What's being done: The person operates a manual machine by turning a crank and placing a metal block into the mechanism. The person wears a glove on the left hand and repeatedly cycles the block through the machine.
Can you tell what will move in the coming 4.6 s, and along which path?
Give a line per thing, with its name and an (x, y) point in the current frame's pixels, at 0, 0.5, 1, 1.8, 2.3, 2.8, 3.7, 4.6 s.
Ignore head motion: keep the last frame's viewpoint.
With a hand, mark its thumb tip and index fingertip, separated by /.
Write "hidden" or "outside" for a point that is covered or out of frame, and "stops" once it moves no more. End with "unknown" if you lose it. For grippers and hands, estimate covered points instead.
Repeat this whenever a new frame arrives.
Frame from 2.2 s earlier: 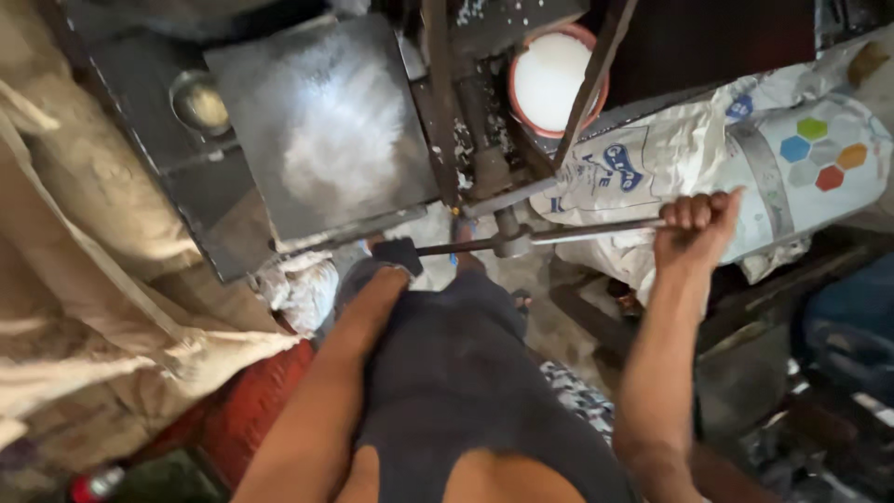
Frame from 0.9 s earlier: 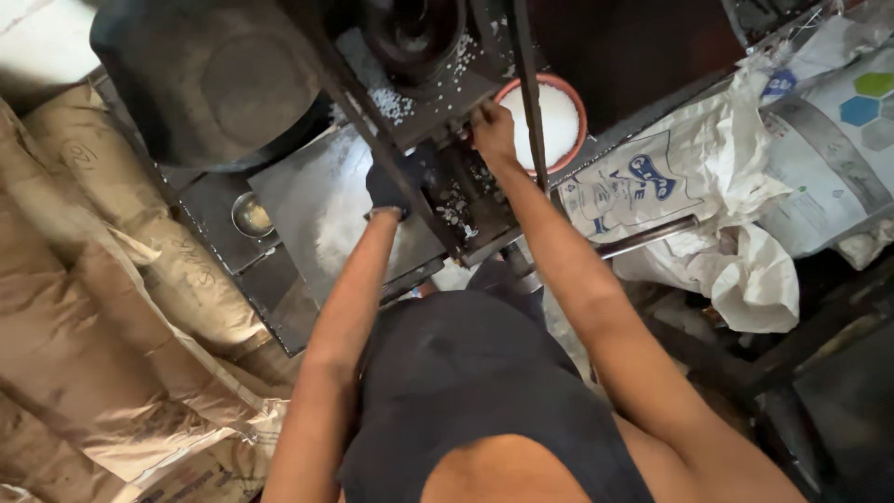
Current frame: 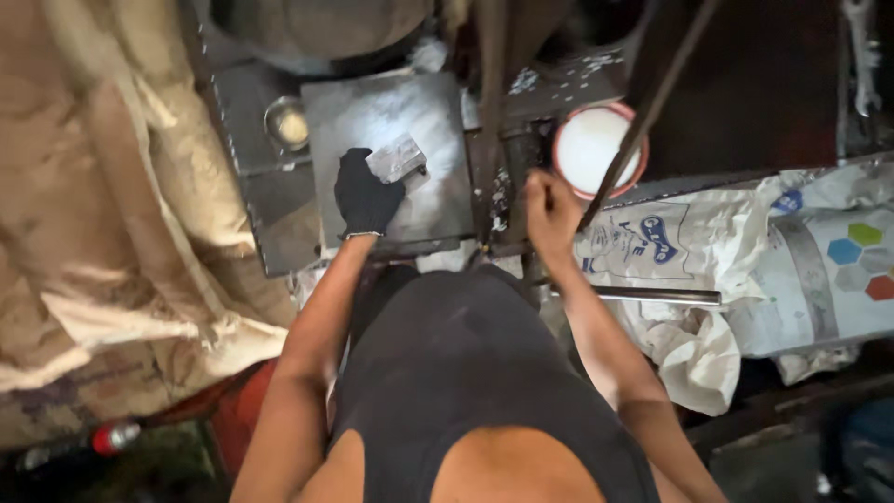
metal mold block with pins: (394, 156) (359, 175) (366, 173) (367, 176) (367, 176) (371, 187) (420, 185) (359, 190)
flat metal mold cover plate: (407, 169) (378, 184) (387, 193) (440, 149) hidden hidden hidden hidden
left hand: (397, 179)/(370, 149) (325, 209)/(332, 206) (338, 218)/(344, 215) (445, 165)/(435, 150) (468, 130)/(463, 117) (391, 223)/(365, 157) (427, 206)/(429, 147) (337, 163)/(339, 152)
right hand: (530, 181)/(529, 175) (392, 207)/(378, 174) (362, 207)/(406, 158) (526, 200)/(529, 194) (539, 199)/(545, 192) (531, 192)/(538, 198) (537, 196)/(545, 218) (384, 213)/(387, 212)

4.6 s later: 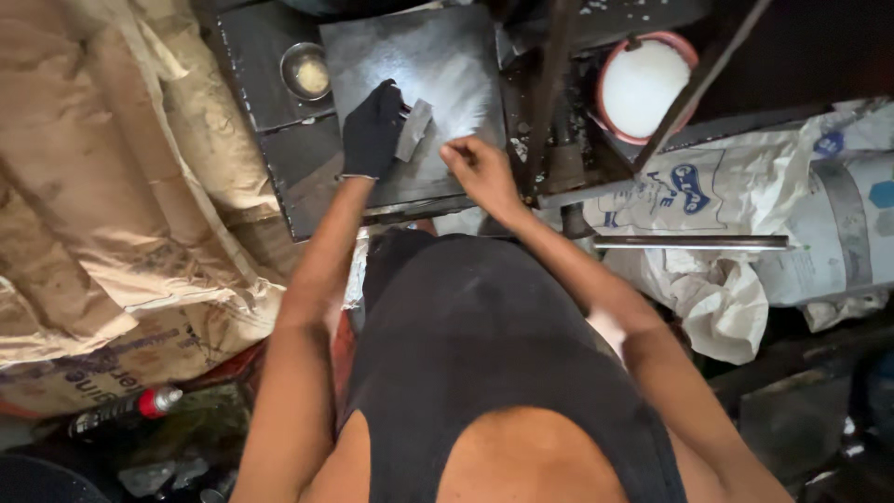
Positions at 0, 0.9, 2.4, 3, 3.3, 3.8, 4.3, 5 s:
metal mold block with pins: (408, 129) (407, 120) (407, 120) (407, 120) (407, 120) (423, 109) (488, 55) (537, 27)
flat metal mold cover plate: hidden hidden hidden (476, 118) (446, 125) (433, 122) (495, 68) (538, 38)
left hand: (391, 95)/(390, 84) (360, 114)/(364, 102) (523, 75)/(515, 42) (473, 140)/(461, 121) (384, 162)/(372, 147) (425, 142)/(394, 95) (484, 94)/(462, 48) (534, 52)/(512, 22)
right hand: (444, 153)/(445, 151) (476, 145)/(467, 148) (598, 141)/(601, 142) (542, 172)/(540, 158) (432, 138)/(466, 92) (446, 136)/(455, 115) (602, 132)/(605, 128) (602, 131)/(605, 130)

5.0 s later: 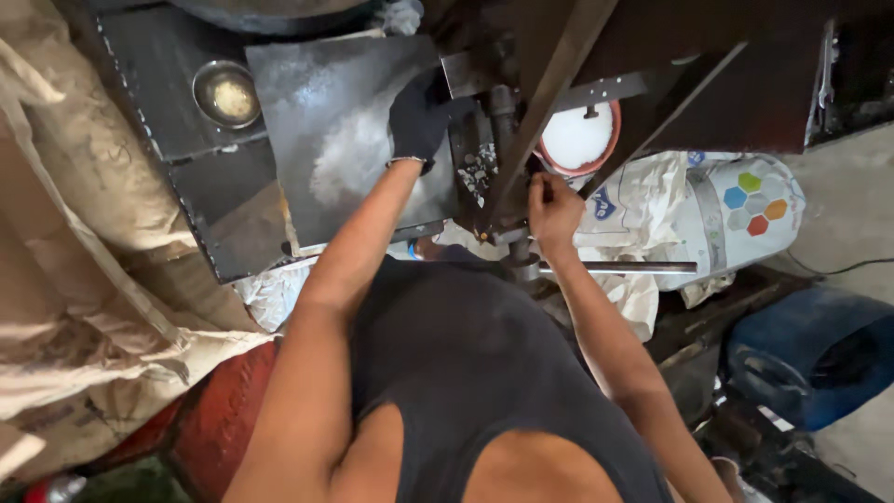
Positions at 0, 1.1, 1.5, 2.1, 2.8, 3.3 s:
metal T-bar crank handle: (522, 265) (505, 279) (507, 280) (528, 270) stops
left hand: (468, 100)/(443, 70) (390, 202)/(394, 201) (437, 283)/(441, 273) (425, 316)/(412, 312) (538, 187)/(538, 182) (549, 179)/(553, 181)
right hand: (538, 175)/(541, 173) (548, 254)/(552, 247) (594, 261)/(563, 253) (688, 222)/(660, 220) (789, 192)/(786, 186) outside

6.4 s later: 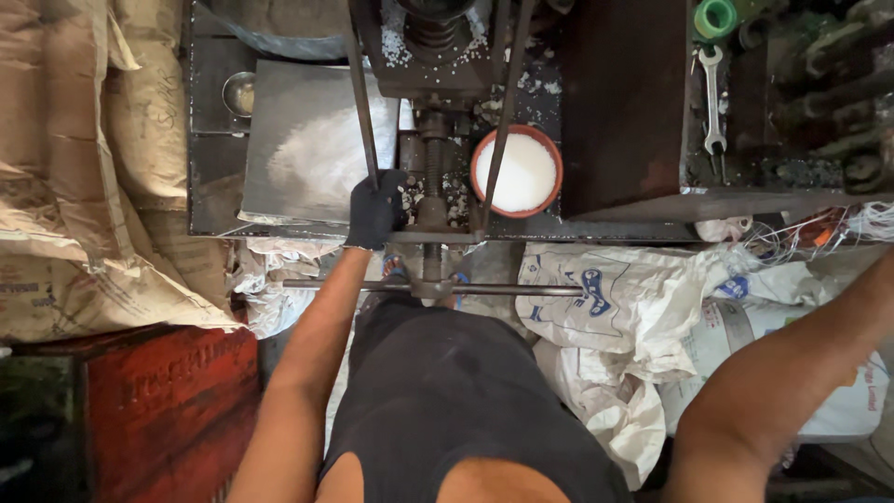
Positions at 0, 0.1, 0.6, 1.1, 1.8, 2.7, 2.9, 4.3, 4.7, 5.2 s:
metal T-bar crank handle: (432, 288) (432, 288) (432, 288) (432, 288) (432, 288) (432, 288) (432, 288) (445, 288) (447, 305) (448, 301)
left hand: (398, 176)/(404, 181) (401, 176)/(407, 180) (408, 185)/(415, 185) (403, 181)/(411, 187) (404, 179)/(412, 180) (398, 181)/(407, 188) (397, 180)/(401, 194) (341, 279)/(336, 274) (370, 284)/(364, 284) (294, 177)/(302, 184)
right hand: (838, 213)/(836, 204) (769, 210)/(768, 200) (536, 153)/(539, 151) (558, 137)/(547, 149) outside outside (528, 116)/(529, 141) (628, 264)/(606, 274) (326, 309)/(330, 306) (298, 258)/(308, 262)

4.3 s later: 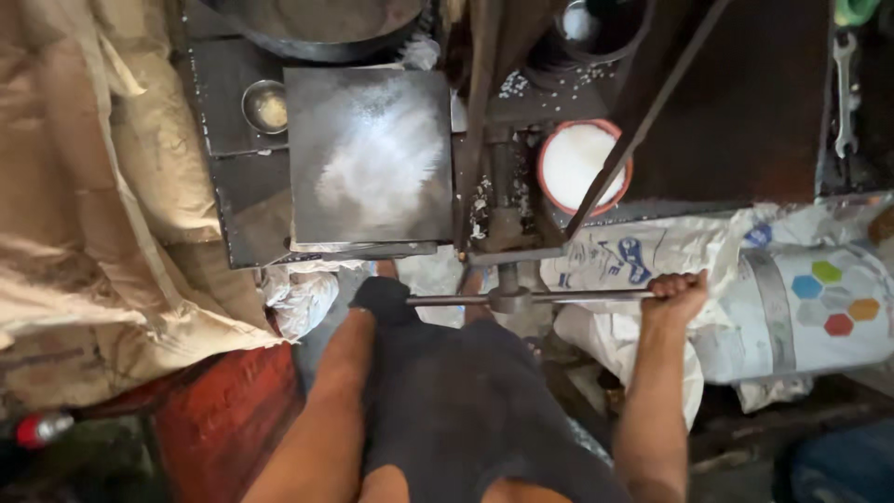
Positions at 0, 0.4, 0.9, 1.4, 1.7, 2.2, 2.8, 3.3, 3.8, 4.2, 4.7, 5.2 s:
metal T-bar crank handle: (510, 299) (517, 317) (509, 309) (518, 306) stops
metal mold block with pins: hidden hidden hidden hidden hidden (407, 138) (373, 168) (377, 171) (376, 172) (383, 171) (369, 172) (366, 178)
flat metal mold cover plate: hidden hidden hidden hidden hidden (430, 152) (386, 180) (385, 182) (383, 181) (385, 180) (379, 194) (398, 192)
left hand: (410, 307)/(401, 301) (434, 305)/(426, 305) (360, 216)/(368, 221) (472, 158)/(455, 124) (488, 145)/(475, 116) (434, 163)/(407, 133) (380, 188)/(353, 158) (376, 189)/(356, 156) (385, 187)/(353, 155) (347, 179)/(337, 166) (326, 247)/(333, 240) (399, 208)/(393, 194)
right hand: (712, 267)/(692, 280) (446, 368)/(445, 362) (368, 295)/(375, 296) (567, 128)/(561, 123) (559, 136)/(554, 133) (540, 128)/(539, 119) (519, 129)/(530, 123) (509, 138)/(523, 128) (591, 147)/(593, 149) (457, 225)/(456, 219) (356, 210)/(402, 163) (425, 240)/(427, 229)

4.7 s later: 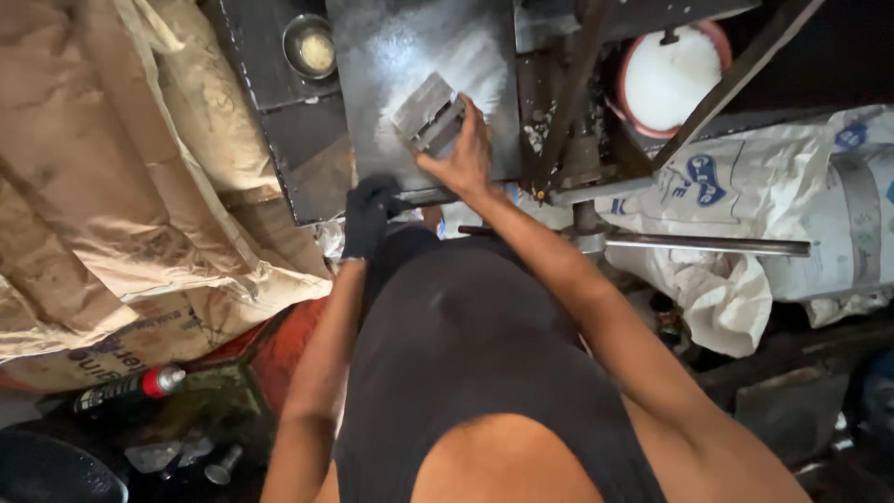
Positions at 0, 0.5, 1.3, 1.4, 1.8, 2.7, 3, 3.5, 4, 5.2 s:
metal mold block with pins: (422, 108) (419, 114) (419, 114) (419, 114) (419, 124) (470, 124) (479, 119) (471, 128) (429, 121) (413, 113)
flat metal mold cover plate: (443, 131) (464, 127) hidden hidden hidden hidden hidden hidden hidden hidden
left hand: (390, 194)/(395, 186) (468, 145)/(458, 129) (513, 45)/(501, 30) (473, 84)/(463, 45) (452, 157)/(424, 91) (488, 157)/(493, 80) (490, 149)/(499, 86) (467, 167)/(482, 94) (421, 90)/(412, 77) (412, 163)/(369, 116)
right hand: (419, 152)/(466, 93) (509, 179)/(511, 166) (613, 131)/(616, 126) (614, 131)/(619, 126) (620, 120)/(625, 122) (611, 124)/(615, 131) (610, 124)/(615, 132) (618, 135)/(620, 132) (442, 136)/(446, 139) (440, 27)/outside

